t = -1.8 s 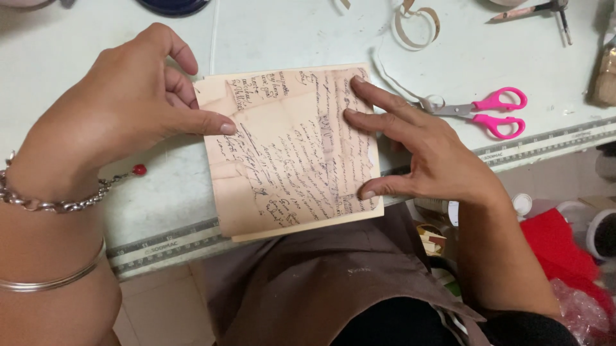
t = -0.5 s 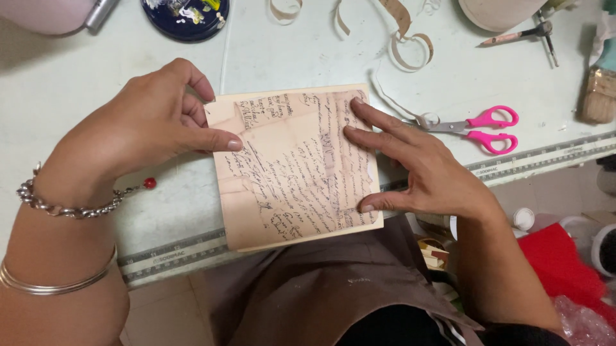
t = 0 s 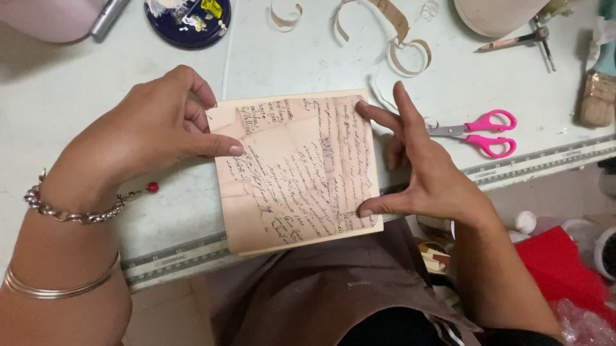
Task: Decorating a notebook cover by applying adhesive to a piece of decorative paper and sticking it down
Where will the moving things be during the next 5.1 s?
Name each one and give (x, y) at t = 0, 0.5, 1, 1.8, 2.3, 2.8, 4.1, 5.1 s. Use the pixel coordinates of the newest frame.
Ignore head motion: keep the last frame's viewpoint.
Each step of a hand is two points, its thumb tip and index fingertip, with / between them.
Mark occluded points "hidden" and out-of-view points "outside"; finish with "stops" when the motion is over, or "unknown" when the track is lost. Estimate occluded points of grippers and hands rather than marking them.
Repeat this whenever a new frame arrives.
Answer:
left hand: (242, 151)/(212, 112) (243, 151)/(213, 114) (257, 156)/(298, 137) (319, 230)/(337, 154) (339, 222)/(346, 150) (337, 225)/(344, 150) (362, 117)/(352, 88) (360, 113)/(355, 115)
right hand: (362, 214)/(402, 87) (362, 215)/(387, 91) (364, 217)/(368, 108) (380, 259)/(360, 230) (386, 279)/(353, 264) (393, 247)/(399, 240) (378, 92)/(376, 109) (383, 107)/(379, 108)

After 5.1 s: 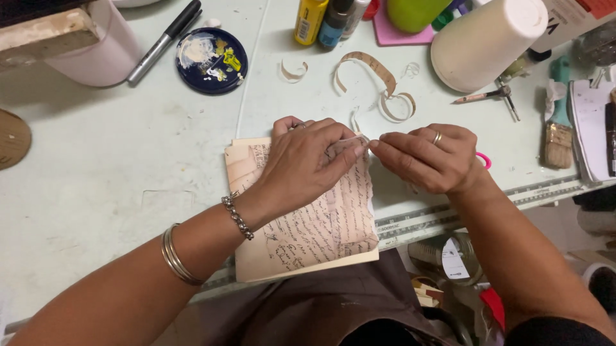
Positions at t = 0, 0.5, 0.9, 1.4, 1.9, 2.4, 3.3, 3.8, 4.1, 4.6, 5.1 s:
right hand: (380, 146)/(377, 147) (377, 147)/(375, 151) (375, 149)/(373, 152) (370, 149)/(375, 151) (374, 150)/(370, 152) (370, 152)/(374, 152) (413, 102)/(412, 101) (371, 148)/(366, 145) (370, 146)/(370, 147) (366, 148)/(374, 150) (365, 154)/(371, 153)

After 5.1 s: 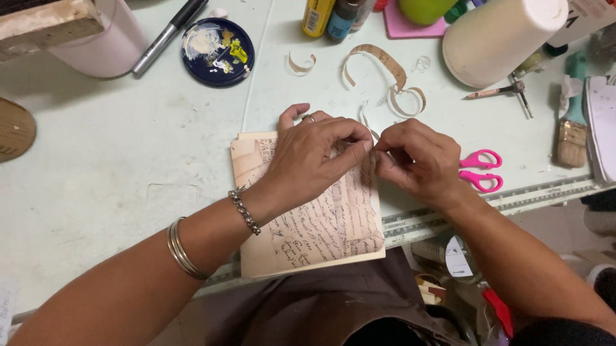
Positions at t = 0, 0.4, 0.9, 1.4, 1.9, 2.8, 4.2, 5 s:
decorative paper with handwriting print: (308, 206) (308, 205) (307, 205) (306, 205) (308, 204) (319, 210) (321, 230) (327, 213)
cream square notebook: (310, 206) (310, 206) (310, 206) (310, 206) (310, 206) (320, 209) (318, 228) (318, 221)
left hand: (368, 144)/(369, 148) (368, 144)/(368, 148) (365, 145)/(366, 145) (367, 144)/(366, 143) (354, 158)/(364, 139) (330, 147)/(341, 124) (336, 286)/(318, 275) (357, 276)/(336, 227)
right hand: (374, 150)/(380, 149) (375, 153)/(381, 152) (373, 162)/(380, 159) (393, 153)/(398, 153) (373, 181)/(370, 165) (394, 244)/(388, 227) (326, 174)/(309, 157) (379, 195)/(401, 162)

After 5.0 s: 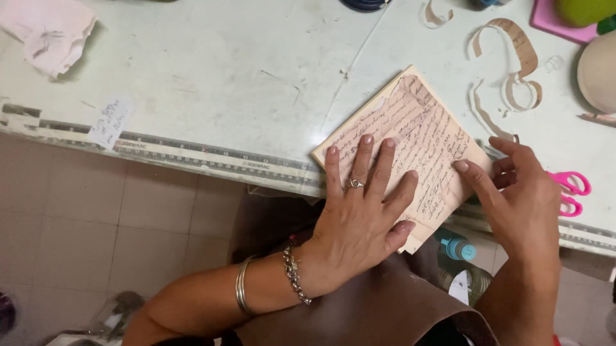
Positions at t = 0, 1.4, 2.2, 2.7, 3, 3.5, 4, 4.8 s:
decorative paper with handwriting print: (404, 161) (402, 161) (409, 160) (408, 159) (408, 159) (409, 156) (414, 138) (417, 142)
cream square notebook: (401, 160) (401, 160) (401, 160) (401, 160) (407, 156) (411, 154) (417, 137) (417, 141)
left hand: (413, 224)/(415, 172) (428, 165)/(421, 114) (432, 159)/(429, 104) (432, 158)/(429, 106) (432, 159)/(428, 106) (416, 169)/(466, 144) (457, 165)/(469, 124) (461, 161)/(477, 138)
right hand: (463, 163)/(495, 143) (472, 162)/(471, 145) (466, 171)/(474, 148) (456, 182)/(459, 161) (453, 184)/(465, 160) (484, 162)/(506, 141) (489, 131)/(510, 119) (509, 126)/(513, 114)

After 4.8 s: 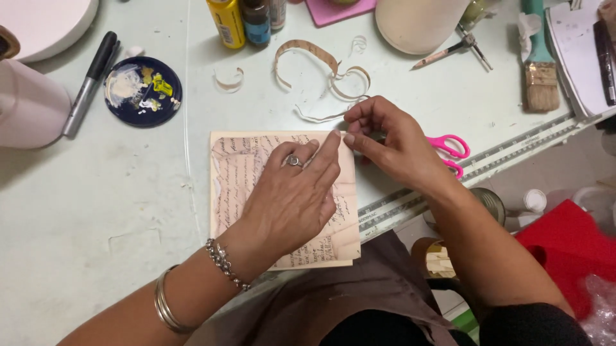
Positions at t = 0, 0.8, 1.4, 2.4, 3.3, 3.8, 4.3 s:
torn paper strip with white back: hidden hidden hidden hidden (347, 150) (346, 163) (349, 172)
left hand: (331, 191)/(333, 160) (329, 191)/(335, 157) (332, 183)/(339, 134) stops
right hand: (348, 136)/(346, 121) (348, 135)/(347, 123) (347, 136)/(349, 140) (353, 145)/(355, 144) (350, 155)/(358, 155) (356, 160)/(354, 159) (358, 169)/(353, 167)

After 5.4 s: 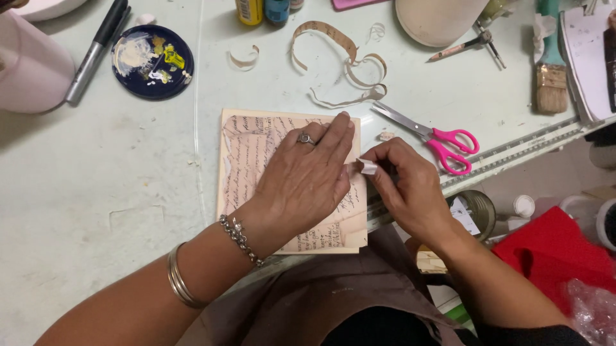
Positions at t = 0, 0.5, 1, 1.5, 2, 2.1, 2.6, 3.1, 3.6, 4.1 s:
torn paper strip with white back: (368, 167) (359, 171) (361, 194) (367, 215) (365, 232) (364, 237) (357, 261) (362, 273) (357, 285) (396, 305)
right hand: (373, 167)/(368, 164) (365, 171)/(369, 168) (371, 179)/(365, 178) (376, 195)/(366, 195) (370, 229)/(366, 223) (369, 235)/(365, 230) (364, 267)/(355, 258) (367, 289)/(362, 279) (361, 313)/(359, 305) (407, 302)/(401, 302)

